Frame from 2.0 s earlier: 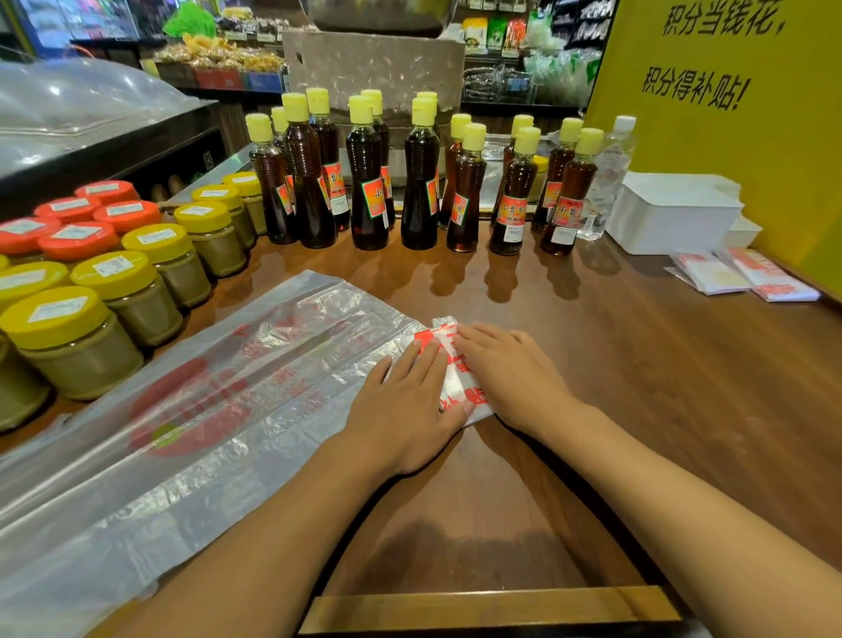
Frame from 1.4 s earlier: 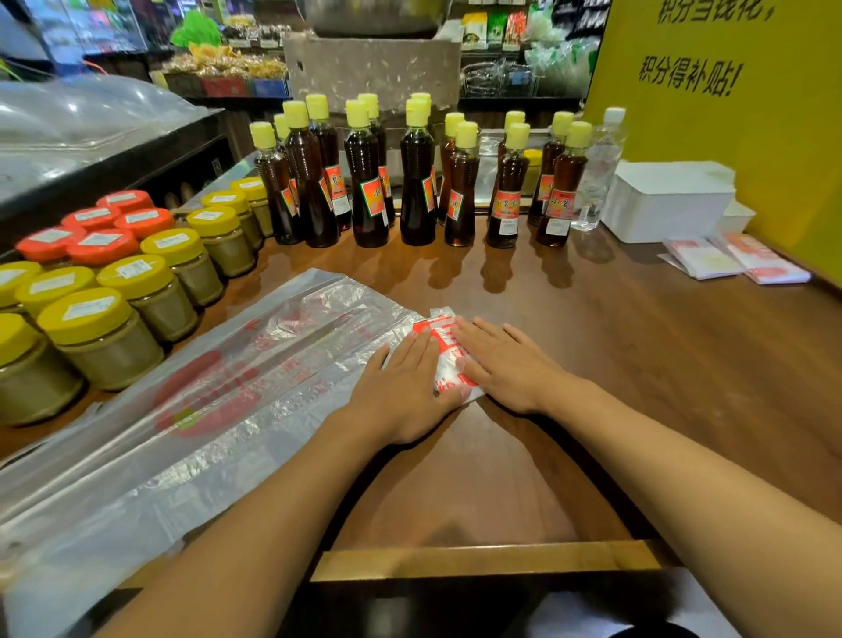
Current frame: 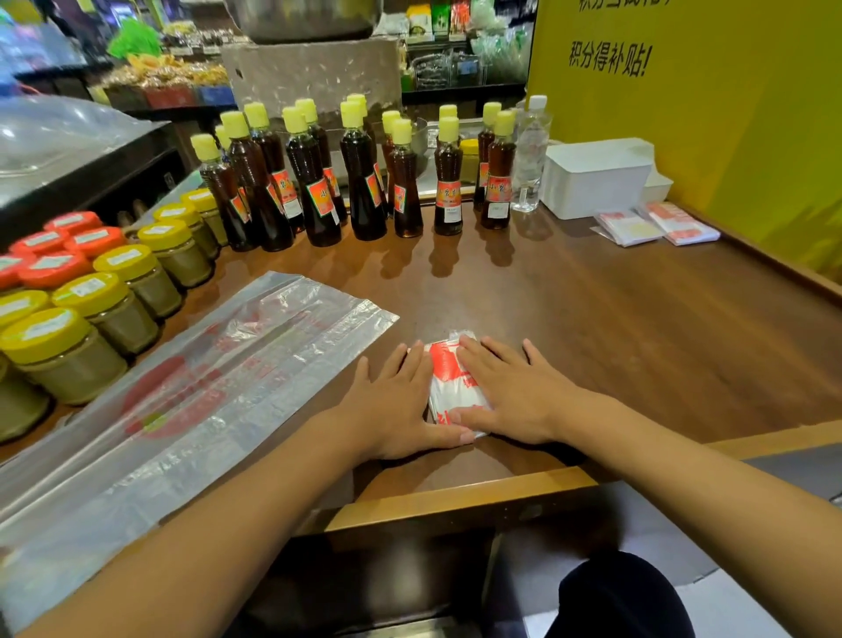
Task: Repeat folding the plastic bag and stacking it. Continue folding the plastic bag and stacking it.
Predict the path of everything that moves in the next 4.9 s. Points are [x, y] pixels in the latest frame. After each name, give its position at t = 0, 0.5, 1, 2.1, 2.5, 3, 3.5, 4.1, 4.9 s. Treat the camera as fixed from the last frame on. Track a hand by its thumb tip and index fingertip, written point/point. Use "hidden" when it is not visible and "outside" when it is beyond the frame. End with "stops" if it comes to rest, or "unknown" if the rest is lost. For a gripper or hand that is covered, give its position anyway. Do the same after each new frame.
small folded white plastic bag with red print: [451, 384] [473, 386] [584, 321] [712, 270] [730, 254] [736, 258] [750, 267] stops
translucent plastic bag with red logo: [182, 405] [182, 405] [182, 405] [182, 405] [182, 405] [182, 405] [182, 405] [205, 387] [380, 326]
left hand: [472, 430]/[433, 343] [486, 424]/[448, 340] [570, 366]/[549, 301] [509, 335]/[535, 324] [522, 333]/[533, 318] [528, 333]/[526, 314] [458, 378]/[456, 345] [220, 467]/[218, 412] [379, 368]/[378, 379]
right hand: [449, 408]/[457, 340] [454, 390]/[459, 330] [573, 336]/[573, 300] [704, 283]/[696, 279] [729, 266]/[719, 265] [673, 295]/[681, 273] [455, 364]/[461, 342] [286, 402]/[300, 363] [518, 357]/[516, 325]

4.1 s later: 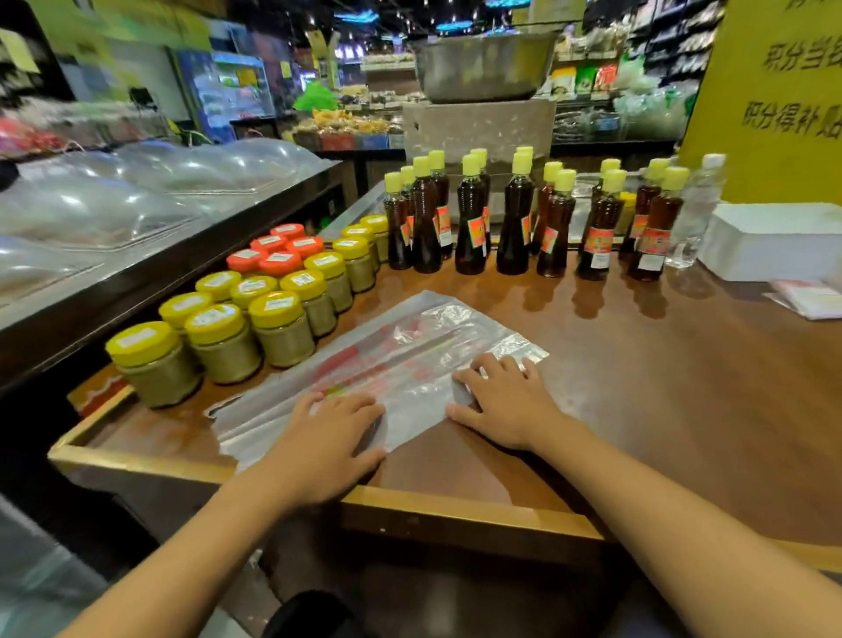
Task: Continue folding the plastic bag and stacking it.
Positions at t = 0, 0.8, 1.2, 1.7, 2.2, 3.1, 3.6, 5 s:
translucent plastic bag with red logo: [375, 375] [515, 353] [506, 356] [513, 360] [517, 370] [504, 371] [512, 375] [513, 374]
left hand: [391, 443]/[389, 397] [534, 389]/[525, 401] [514, 372]/[509, 387] [540, 396]/[525, 395] [440, 372]/[435, 385] [489, 374]/[509, 326] [582, 397]/[577, 395] [574, 405]/[574, 372]
right hand: [446, 401]/[454, 371] [681, 410]/[678, 377] [699, 407]/[699, 360] [745, 378]/[726, 384] [737, 381]/[723, 388] [728, 401]/[715, 389] [731, 398]/[714, 395] [579, 403]/[583, 367]

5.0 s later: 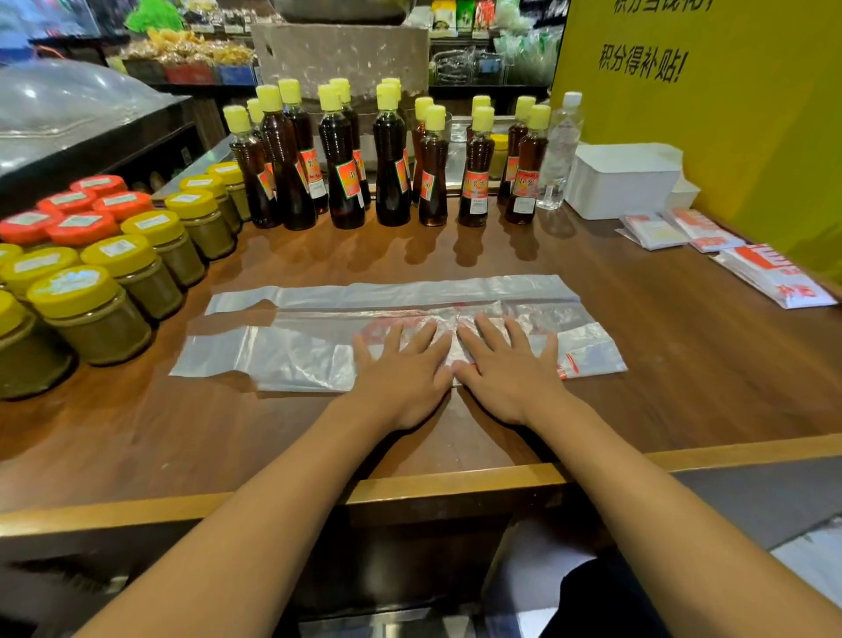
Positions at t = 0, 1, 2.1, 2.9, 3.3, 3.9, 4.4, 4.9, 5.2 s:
translucent plastic bag with red logo: [401, 332] [384, 330] [390, 332] [383, 333] [379, 324] [390, 337] [405, 342] stops
left hand: [449, 359]/[450, 325] [338, 353]/[324, 321] [436, 329]/[419, 293] [438, 334]/[415, 294] [438, 331]/[422, 315] [448, 343]/[438, 346] [444, 329]/[436, 317] [414, 320]/[407, 294] [416, 320]/[406, 293]
right hand: [455, 356]/[459, 318] [365, 355]/[369, 327] [526, 325]/[534, 307] [453, 308]/[454, 290] [460, 287]/[461, 279] [463, 321]/[462, 317] [463, 312]/[468, 317] [462, 316]/[463, 294] [429, 332]/[433, 301]

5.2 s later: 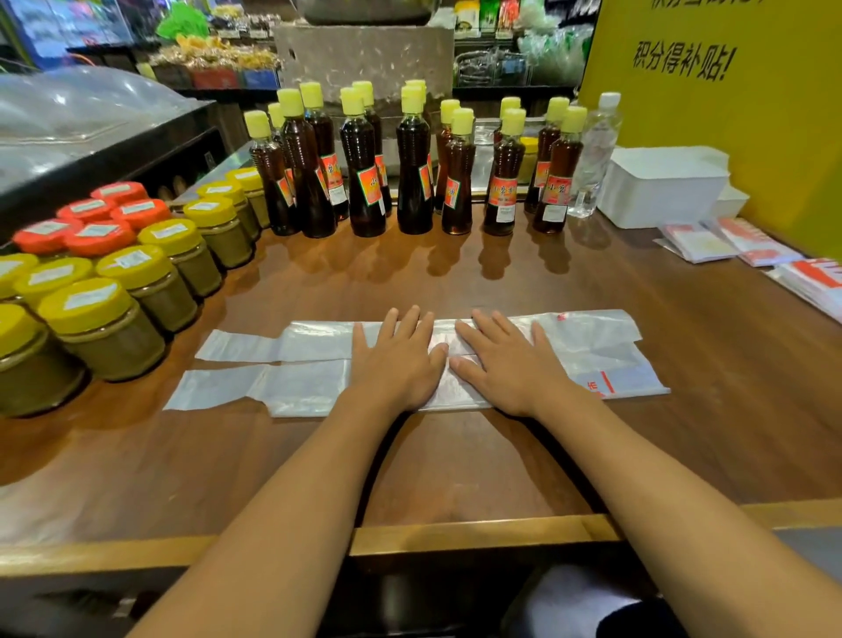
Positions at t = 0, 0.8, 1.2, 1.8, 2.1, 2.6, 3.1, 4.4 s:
translucent plastic bag with red logo: [428, 360] [408, 361] [396, 367] [422, 368] stops
left hand: [440, 338]/[429, 307] [363, 335]/[339, 313] [309, 346]/[288, 317] [412, 355]/[416, 327] [414, 354]/[404, 330] [416, 353]/[403, 340] [439, 373]/[425, 329] [492, 388]/[491, 349]
right hand: [455, 352]/[459, 317] [442, 333]/[459, 294] [408, 345]/[419, 316] [432, 342]/[424, 325] [462, 342]/[465, 314] [588, 321]/[600, 288] [543, 427]/[537, 367] [573, 396]/[563, 396]

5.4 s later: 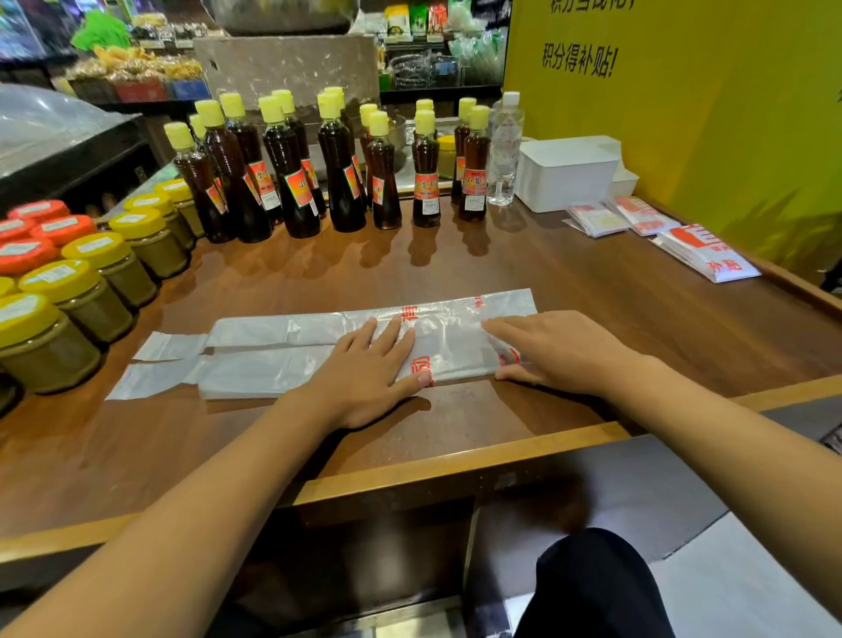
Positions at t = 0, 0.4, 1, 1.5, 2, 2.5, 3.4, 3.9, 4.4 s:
translucent plastic bag with red logo: [349, 349] [350, 349] [346, 350] [343, 345] [344, 335] [342, 320] [344, 329] [344, 326] [359, 328]
left hand: [426, 375]/[414, 326] [411, 356]/[406, 321] [452, 379]/[451, 337] [444, 353]/[441, 344] [435, 339]/[421, 342] [430, 306]/[427, 297] [422, 305]/[417, 287] [420, 307]/[432, 299] [371, 312]/[360, 287]
right hand: [492, 370]/[477, 320] [519, 365]/[516, 358] [514, 368]/[508, 357] [512, 333]/[514, 332] [517, 299]/[515, 314] [512, 292]/[518, 305] [511, 295]/[513, 281] [440, 308]/[439, 307] [418, 315]/[432, 287]

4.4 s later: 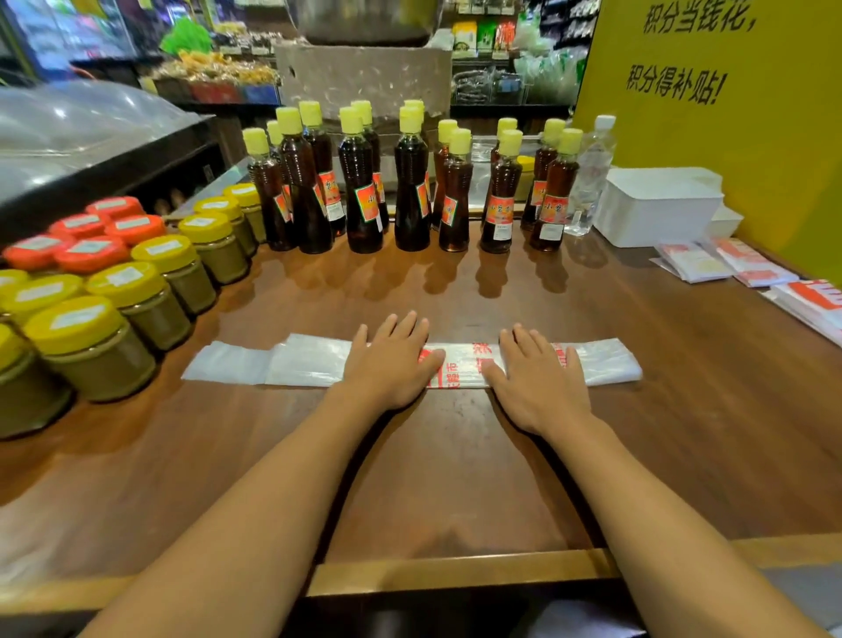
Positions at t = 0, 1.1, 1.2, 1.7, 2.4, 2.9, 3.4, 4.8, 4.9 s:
left hand: [437, 348]/[424, 316] [416, 363]/[408, 335] [388, 362]/[377, 333] [365, 359]/[354, 328] [337, 393]/[318, 412] [373, 425]/[392, 415] [383, 432]/[397, 435] [388, 448]/[394, 450] [391, 438]/[395, 445]
right hand: [490, 357]/[505, 325] [493, 356]/[511, 326] [490, 356]/[509, 326] [395, 368]/[401, 338] [448, 352]/[467, 326] [441, 353]/[452, 336] [440, 355]/[452, 346] [393, 459]/[401, 460] [401, 447]/[407, 454]

